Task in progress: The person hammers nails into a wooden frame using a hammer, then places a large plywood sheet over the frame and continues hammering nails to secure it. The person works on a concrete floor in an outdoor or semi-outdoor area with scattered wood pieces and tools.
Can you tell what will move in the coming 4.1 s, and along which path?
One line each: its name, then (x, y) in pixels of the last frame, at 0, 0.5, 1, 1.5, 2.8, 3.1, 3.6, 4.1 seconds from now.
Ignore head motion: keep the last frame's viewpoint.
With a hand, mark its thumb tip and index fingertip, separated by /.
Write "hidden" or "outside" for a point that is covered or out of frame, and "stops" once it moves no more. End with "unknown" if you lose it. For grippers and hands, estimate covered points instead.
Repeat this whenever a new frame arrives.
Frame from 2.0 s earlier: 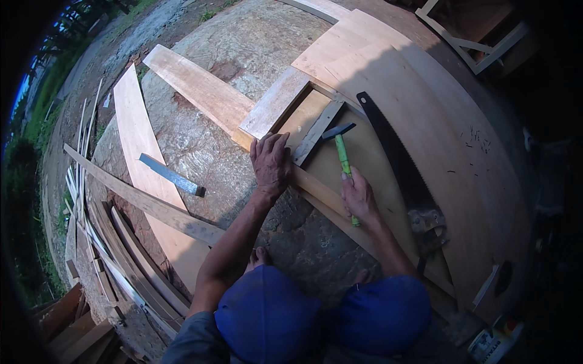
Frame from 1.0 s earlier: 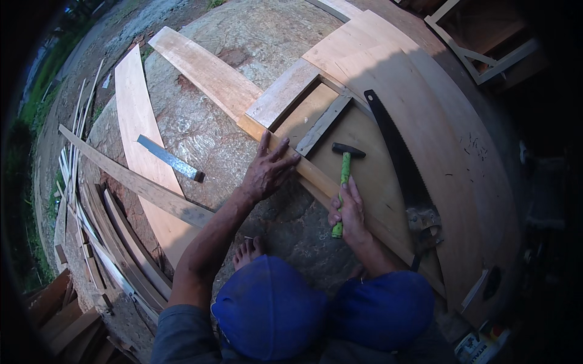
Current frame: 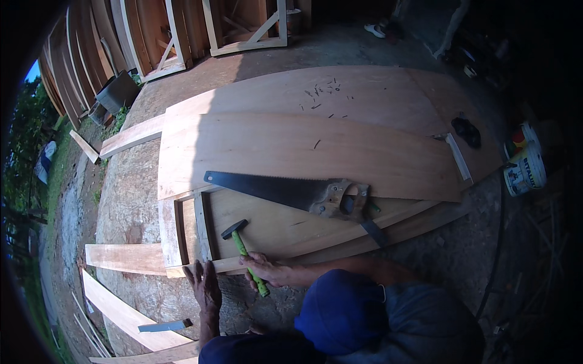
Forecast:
hammer with green handle: (242, 248) (227, 251) (232, 246) (274, 233) stops
small bunch of nails: hidden hidden hidden hidden hidden (315, 95) (308, 97) (254, 252)
left hand: (211, 274)/(209, 262) (211, 273)/(206, 260) (210, 276)/(195, 262) (216, 281)/(187, 256) (219, 287)/(192, 265) (219, 288)/(192, 266) (212, 283)/(186, 260) (236, 246)/(253, 244)
right hand: (239, 258)/(242, 265) (249, 265)/(238, 251) (251, 261)/(236, 240) (300, 180)/(295, 178) (319, 97)/(319, 96) (314, 93)/(315, 94) (309, 101)/(310, 103) (258, 251)/(254, 246)

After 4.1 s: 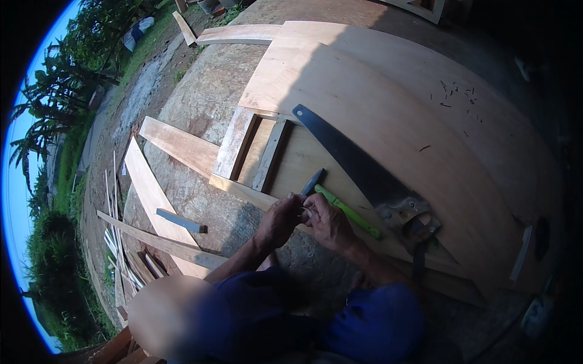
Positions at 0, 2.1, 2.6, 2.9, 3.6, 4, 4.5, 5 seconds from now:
hammer with green handle: (336, 203) (302, 198) (299, 196) (297, 195) (294, 188) (291, 194) (266, 208) (304, 181)
small bunch of nails: (305, 210) hidden hidden hidden hidden hidden (257, 191) (259, 191)
left hand: (291, 196)/(310, 202) (270, 186)/(271, 188) (272, 184)/(272, 187) (265, 174)/(269, 170) (274, 189)/(259, 185) (272, 190)/(258, 185) (258, 191)/(253, 193) (258, 192)/(253, 194)
right hand: (310, 212)/(309, 204) (292, 217)/(305, 199) (297, 214)/(309, 194) (294, 215)/(306, 193) (300, 202)/(305, 181) (296, 209)/(301, 189) (293, 232)/(276, 208) (306, 196)/(314, 181)

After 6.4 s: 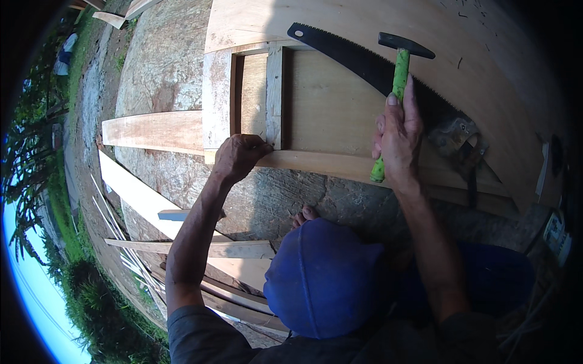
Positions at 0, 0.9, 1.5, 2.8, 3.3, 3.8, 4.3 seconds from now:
hammer with green handle: (399, 80) (372, 100) (344, 127) (317, 109) (341, 121) (354, 135) (354, 135)
small bunch of nails: (271, 146) (273, 148) (276, 116) (308, 123) (269, 140) hidden hidden
left hand: (270, 147)/(265, 152) (274, 149)/(267, 154) (265, 122)/(273, 120) (298, 128)/(305, 127) (267, 139)/(267, 135) (246, 119)/(251, 116) (244, 119)/(246, 115)
right hand: (363, 119)/(369, 90) (353, 141)/(353, 112) (352, 142)/(345, 119) (323, 119)/(323, 118) (345, 130)/(348, 116) (449, 108)/(450, 100) (439, 38)/(450, 30)

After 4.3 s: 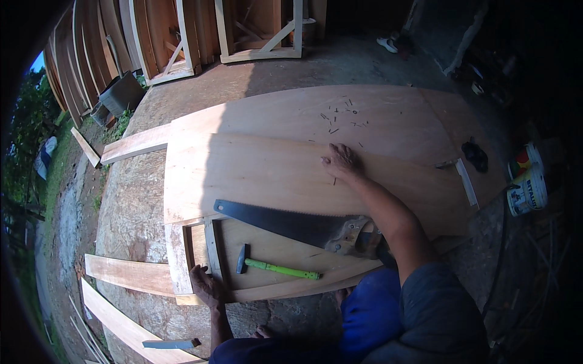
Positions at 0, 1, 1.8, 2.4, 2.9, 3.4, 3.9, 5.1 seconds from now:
hammer with green handle: (271, 268) (271, 268) (271, 268) (271, 268) (271, 268) (271, 268) (268, 258) (155, 275)
large plywood sheet: (310, 182) (323, 182) (272, 170) stops
small bunch of nails: hidden hidden hidden hidden (232, 261) (235, 255) (168, 279) (165, 277)
small metal nail: hidden hidden (342, 136) (267, 176) (231, 247) (241, 252) hidden hidden
left hand: (198, 271)/(199, 267) (195, 272)/(195, 269) (194, 278)/(196, 273) (183, 272)/(193, 279) (230, 262)/(233, 260) (232, 260)/(235, 262) (169, 283)/(171, 283) (168, 279)/(166, 283)
right hand: (321, 161)/(329, 148) (335, 149)/(338, 141) (343, 138)/(341, 134) (268, 173)/(272, 174) (225, 250)/(233, 254) (246, 254)/(243, 249) (288, 264)/(280, 251) (182, 271)/(162, 267)

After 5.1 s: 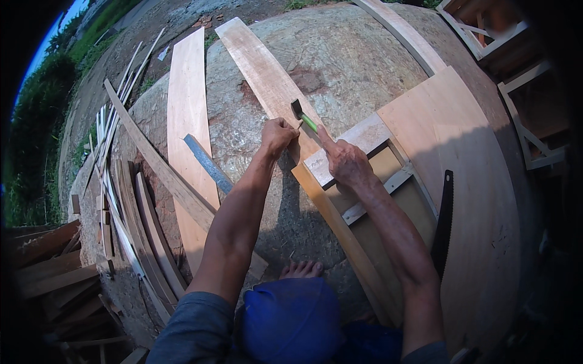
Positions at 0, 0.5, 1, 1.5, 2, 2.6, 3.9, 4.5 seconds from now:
hammer with green handle: (311, 124) (316, 124) (369, 130) (424, 150) (432, 165) (443, 170) (428, 149) (426, 146)
small bunch of nails: (299, 126) (301, 127) (344, 144) (401, 171) (398, 164) (399, 163) hidden hidden
left hand: (298, 132)/(292, 132) (298, 132)/(292, 132) (327, 148)/(321, 148) (397, 174)/(401, 175) (397, 159)/(397, 168) (397, 160)/(393, 167) (362, 121)/(356, 123) (358, 126)/(348, 124)
right hand: (331, 153)/(323, 127) (332, 152)/(326, 128) (364, 160)/(366, 140) (407, 172)/(405, 178) (426, 192)/(426, 182) (432, 198)/(434, 184) (417, 171)/(422, 170) (416, 166)/(422, 166)

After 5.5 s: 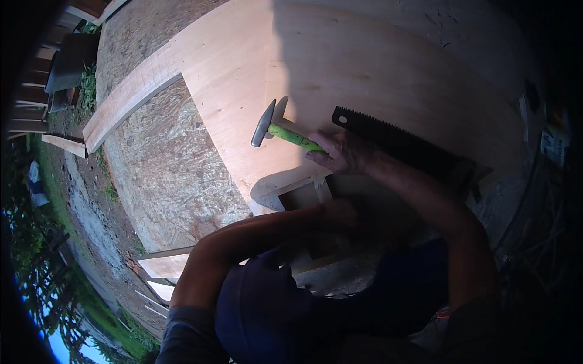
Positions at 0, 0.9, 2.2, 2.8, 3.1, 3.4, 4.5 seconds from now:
hammer with green handle: (290, 136) hidden (366, 211) (340, 204) (348, 203) (349, 201) (336, 207)
left hand: (344, 227)/(344, 222) (345, 221)/(349, 216) (327, 174)/(328, 174) (314, 167)/(312, 165) (314, 164)/(313, 163) (315, 169)/(312, 166) (298, 175)/(322, 173)
right hand: (306, 154)/(306, 136) (359, 206)/(341, 185) (353, 221)/(371, 209) (324, 222)/(345, 209) (334, 223)/(351, 206) (340, 220)/(356, 202) (322, 225)/(337, 211)

